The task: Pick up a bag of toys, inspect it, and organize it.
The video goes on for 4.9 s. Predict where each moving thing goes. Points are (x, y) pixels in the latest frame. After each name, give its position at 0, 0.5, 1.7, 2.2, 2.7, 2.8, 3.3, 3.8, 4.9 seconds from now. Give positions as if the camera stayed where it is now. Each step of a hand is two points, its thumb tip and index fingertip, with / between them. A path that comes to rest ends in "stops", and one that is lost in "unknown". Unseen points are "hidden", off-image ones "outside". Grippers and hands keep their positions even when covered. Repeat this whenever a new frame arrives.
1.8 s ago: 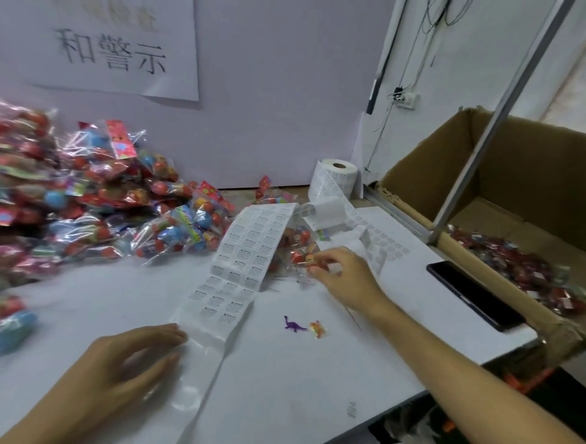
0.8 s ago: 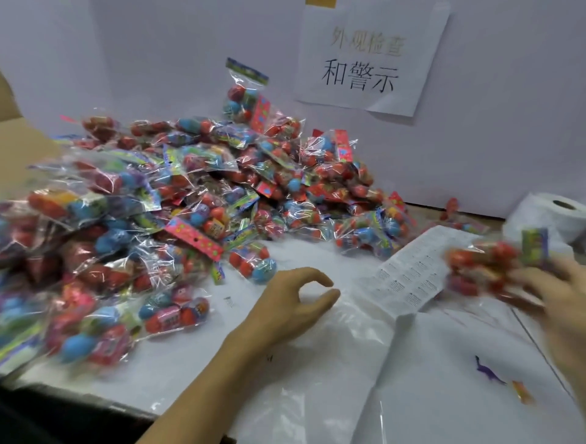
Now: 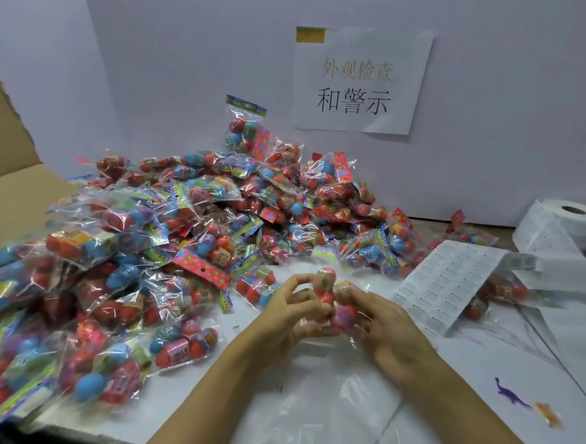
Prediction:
clear bag of red and pink toy eggs: (333, 295) (333, 314) (333, 291) (334, 280) (371, 271) (374, 274) (329, 281) (259, 261) (315, 298)
left hand: (331, 312)/(327, 285) (331, 291)/(333, 298) (330, 294)/(333, 295) (329, 299)/(334, 284) (322, 292)/(336, 281) (320, 292)/(335, 281) (328, 290)/(322, 277) (264, 269)/(286, 260) (259, 251)/(318, 278)
right hand: (352, 284)/(334, 291) (342, 293)/(332, 299) (354, 286)/(339, 286) (352, 293)/(341, 287) (363, 294)/(340, 289) (373, 294)/(338, 287) (348, 295)/(340, 291) (363, 279)/(340, 288) (353, 292)/(345, 284)

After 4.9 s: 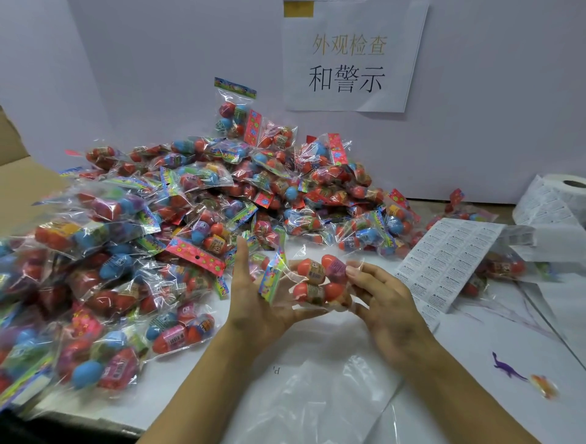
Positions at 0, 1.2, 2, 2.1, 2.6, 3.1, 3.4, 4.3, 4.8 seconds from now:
clear bag of red and pink toy eggs: (309, 280) (326, 248) (326, 282) (318, 286) (316, 311) (319, 305) (321, 296) (314, 279) (323, 298)
left hand: (250, 234)/(312, 260) (322, 289)/(308, 246) (322, 276)/(323, 264) (317, 273)/(315, 271) (320, 273)/(322, 279) (309, 268)/(312, 272) (312, 263)/(320, 263) (307, 260)/(302, 265) (313, 271)/(305, 264)
right hand: (347, 272)/(340, 265) (339, 282)/(348, 282) (352, 267)/(346, 283) (358, 261)/(361, 281) (334, 284)/(329, 281) (344, 277)/(344, 275) (355, 269)/(349, 267) (337, 277)/(345, 288) (336, 277)/(328, 282)

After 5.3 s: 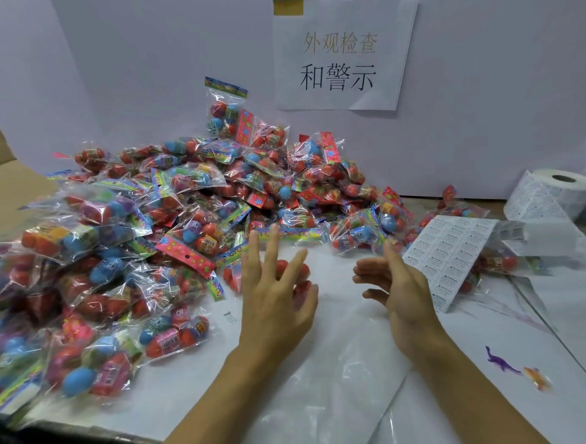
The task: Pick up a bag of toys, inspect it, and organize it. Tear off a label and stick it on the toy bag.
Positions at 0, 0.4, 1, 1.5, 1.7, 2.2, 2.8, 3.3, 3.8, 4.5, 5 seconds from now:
clear bag of red and pink toy eggs: (293, 273) (293, 273) (293, 273) (293, 273) (293, 273) (293, 273) (293, 273) (293, 273) (293, 273) (301, 277) (327, 282)
long white strip of labels: (444, 260) (444, 260) (413, 257) (407, 260) (408, 262) (416, 264) (447, 264) stops
small white label sticker: hidden hidden hidden hidden hidden (337, 299) (366, 271) (328, 287) (351, 270) (370, 227) (384, 251)
left hand: (313, 287)/(305, 252) (366, 346)/(346, 317) (308, 309)/(308, 283) (327, 312)/(321, 290) (329, 312)/(325, 291) (334, 314)/(328, 282) (359, 329)/(364, 318) (320, 280)/(332, 289) (294, 271)/(299, 270) (312, 296)/(311, 275) (330, 301)/(318, 263)
right hand: (383, 242)/(356, 265) (409, 237)/(377, 260) (356, 265)/(361, 282) (327, 297)/(338, 299) (329, 299)/(335, 303) (341, 303)/(341, 311) (373, 267)/(368, 274) (323, 292)/(332, 285) (349, 270)/(350, 269) (332, 276)/(368, 229) (343, 277)/(377, 250)

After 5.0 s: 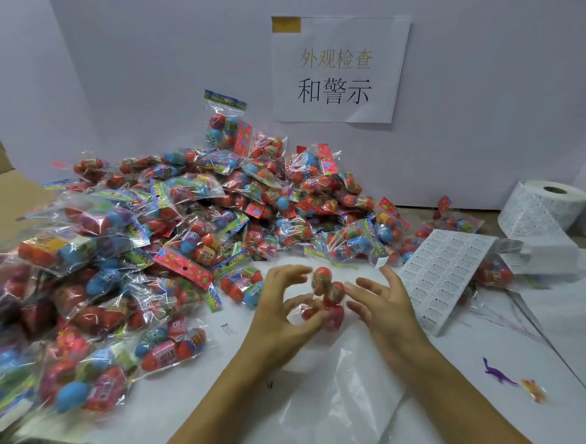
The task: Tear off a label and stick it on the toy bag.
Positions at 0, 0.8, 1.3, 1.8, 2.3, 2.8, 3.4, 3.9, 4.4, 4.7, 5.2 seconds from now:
clear bag of red and pink toy eggs: (324, 295) (321, 304) (309, 278) (297, 271) (299, 275) (294, 274) (289, 271) (296, 272) (299, 272) (292, 274) (295, 275)
small white label sticker: (381, 262) (362, 247) (368, 247) (322, 298) (322, 298) (322, 298) (320, 292) (321, 296) (321, 289) (321, 294) (319, 299)
left hand: (327, 312)/(315, 274) (312, 287)/(311, 288) (319, 302)/(314, 284) (305, 283)/(310, 274) (308, 287)/(313, 275) (320, 297)/(307, 274) (316, 290)/(301, 269) (319, 294)/(311, 272) (324, 296)/(315, 269) (321, 301)/(315, 272) (315, 305)/(309, 273)
right hand: (341, 288)/(374, 260) (328, 291)/(358, 249) (357, 267)/(366, 251) (328, 296)/(327, 303) (327, 295)/(326, 301) (327, 296)/(329, 299) (332, 288)/(334, 289) (326, 293)/(336, 303) (324, 292)/(323, 276) (324, 300)/(321, 281) (322, 301)/(336, 262)

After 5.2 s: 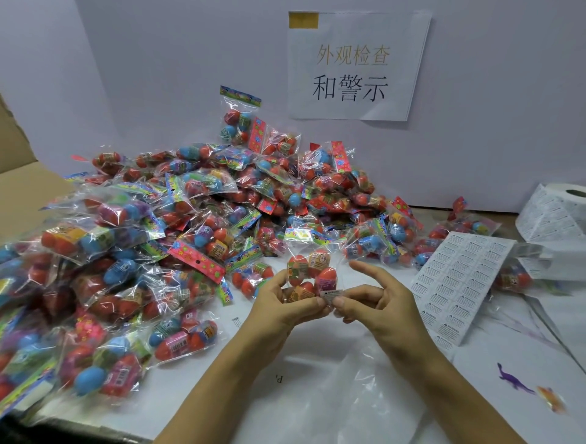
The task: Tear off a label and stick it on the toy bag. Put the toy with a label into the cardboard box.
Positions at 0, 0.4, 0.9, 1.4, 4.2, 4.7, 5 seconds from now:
clear bag of red and blue toy eggs: (251, 276) (251, 276) (251, 276) (251, 276) (251, 276) (259, 280) (287, 285)
left hand: (327, 302)/(321, 270) (333, 295)/(324, 265) (325, 295)/(320, 270) (326, 284)/(318, 267) (383, 340)/(385, 324) (279, 295)/(268, 272) (295, 302)/(296, 277)
right hand: (334, 299)/(348, 260) (336, 292)/(350, 258) (347, 290)/(356, 254) (347, 302)/(349, 258) (430, 312)/(425, 308) (330, 299)/(327, 297) (336, 291)/(335, 285)

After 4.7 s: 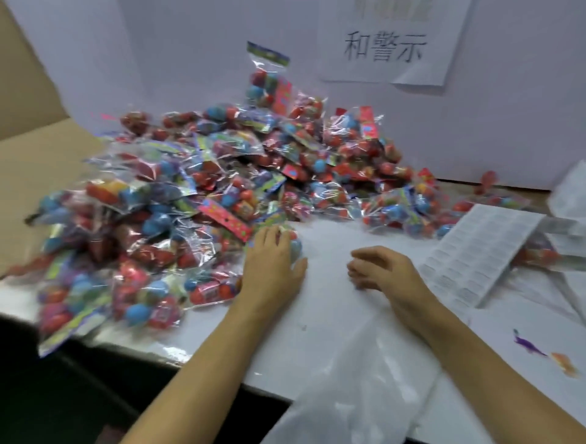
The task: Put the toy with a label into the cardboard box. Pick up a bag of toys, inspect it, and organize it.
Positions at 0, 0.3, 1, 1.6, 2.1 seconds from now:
clear bag of red and blue toy eggs: (282, 242) (310, 247) (350, 257) (332, 266) (337, 253)
left hand: (302, 256)/(291, 234) (318, 262)/(319, 240) (344, 263)/(330, 233) (338, 276)/(327, 243) (336, 272)/(330, 237)
right hand: (352, 261)/(349, 259) (358, 255)/(357, 249) (358, 257)/(352, 248) (347, 270)/(344, 248) (343, 276)/(348, 244)

